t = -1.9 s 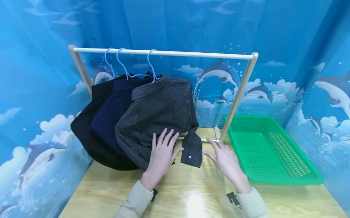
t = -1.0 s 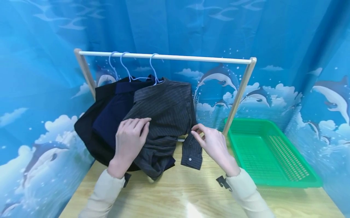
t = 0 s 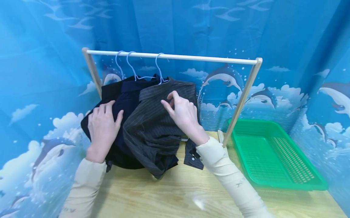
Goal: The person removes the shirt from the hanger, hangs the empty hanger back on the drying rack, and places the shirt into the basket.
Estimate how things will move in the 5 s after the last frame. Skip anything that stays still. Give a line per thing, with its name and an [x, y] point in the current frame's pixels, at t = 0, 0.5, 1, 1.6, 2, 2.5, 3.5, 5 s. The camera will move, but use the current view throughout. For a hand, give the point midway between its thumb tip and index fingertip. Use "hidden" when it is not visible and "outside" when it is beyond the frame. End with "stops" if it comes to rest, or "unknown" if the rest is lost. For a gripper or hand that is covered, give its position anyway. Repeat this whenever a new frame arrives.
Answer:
dark gray pinstriped shirt: [160, 124] [160, 124] [161, 133] [175, 130] [179, 130] [189, 130] [201, 136] [206, 149]
light blue wire hanger: [162, 87] [162, 87] [164, 86] [173, 89] [180, 91] [187, 92] [206, 100] [209, 131]
left hand: [116, 106] [120, 107] [124, 108] [121, 105] [122, 106] [123, 107] [123, 110] [170, 115]
right hand: [165, 100] [151, 93] [150, 96] [168, 92] [177, 100] [189, 96] [221, 114] [233, 136]

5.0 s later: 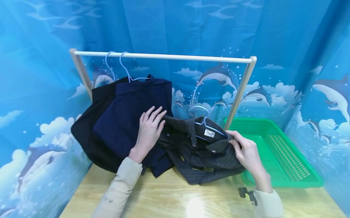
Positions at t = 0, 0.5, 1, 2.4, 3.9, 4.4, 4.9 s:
dark gray pinstriped shirt: [201, 151] [203, 152] [201, 152] [203, 156] [194, 159] [195, 159] [195, 155]
light blue wire hanger: [204, 132] [207, 133] [200, 130] [206, 133] [188, 138] [190, 138] [188, 132]
left hand: [164, 116] [168, 127] [159, 128] [161, 135] [166, 135] [161, 135] [161, 134]
right hand: [228, 137] [232, 135] [236, 133] [242, 133] [220, 139] [242, 133] [232, 130]

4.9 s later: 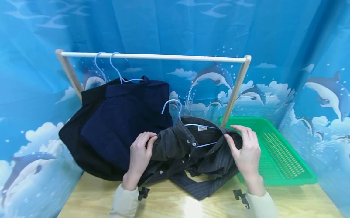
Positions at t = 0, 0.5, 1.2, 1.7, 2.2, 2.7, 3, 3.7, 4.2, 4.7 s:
light blue wire hanger: [184, 134] [187, 138] [186, 137] [178, 130] [190, 141] [194, 149] [195, 148] [213, 143] [234, 137] [230, 136]
left hand: [156, 137] [156, 137] [154, 137] [150, 135] [160, 139] [165, 142] [166, 141] [163, 141] [151, 136] [151, 135]
right hand: [228, 130] [241, 130] [252, 130] [234, 135] [224, 135] [217, 143] [219, 143] [242, 138] [263, 136] [258, 135]

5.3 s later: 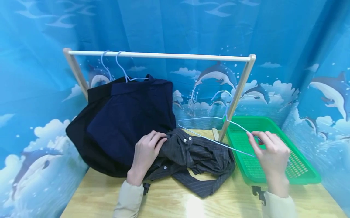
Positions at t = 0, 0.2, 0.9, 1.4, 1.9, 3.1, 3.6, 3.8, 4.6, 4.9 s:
light blue wire hanger: [225, 134] [221, 134] [216, 120] [217, 94] [211, 96] [201, 101] [209, 100] stops
left hand: [165, 138] [168, 139] [169, 140] [169, 140] [171, 142] [171, 142] [172, 142] [172, 142] [178, 144] [179, 141]
right hand: [251, 134] [246, 134] [240, 123] [242, 97] [232, 98] [209, 114] [194, 127] [186, 133] [179, 145] [192, 139]

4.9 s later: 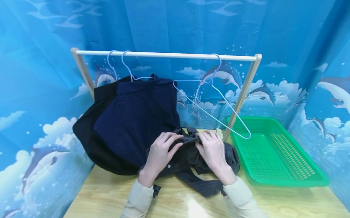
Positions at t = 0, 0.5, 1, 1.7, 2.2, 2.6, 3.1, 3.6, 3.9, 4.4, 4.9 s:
dark gray pinstriped shirt: [191, 159] [195, 158] [196, 159] [194, 159] [198, 166] stops
left hand: [183, 141] [186, 147] [184, 153] [164, 161] [186, 141] [196, 158] [195, 162] [191, 166] stops
right hand: [196, 138] [213, 151] [218, 159] [205, 162] [202, 173] [203, 174] [205, 182] [203, 172] [202, 169] [201, 170] [202, 172]

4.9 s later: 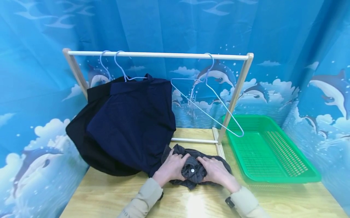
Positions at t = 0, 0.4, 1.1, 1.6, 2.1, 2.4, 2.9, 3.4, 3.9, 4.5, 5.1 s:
dark gray pinstriped shirt: [194, 167] [195, 168] [217, 151] [252, 152] [271, 154] [268, 159] [263, 161] [267, 160] [268, 159] stops
left hand: [187, 167] [188, 166] [210, 151] [247, 150] [265, 150] [265, 154] [251, 145] [229, 144] [229, 146] [256, 168] [253, 166]
right hand: [198, 171] [199, 170] [228, 152] [271, 151] [285, 149] [281, 153] [263, 151] [239, 168] [254, 153] [261, 154] [257, 157]

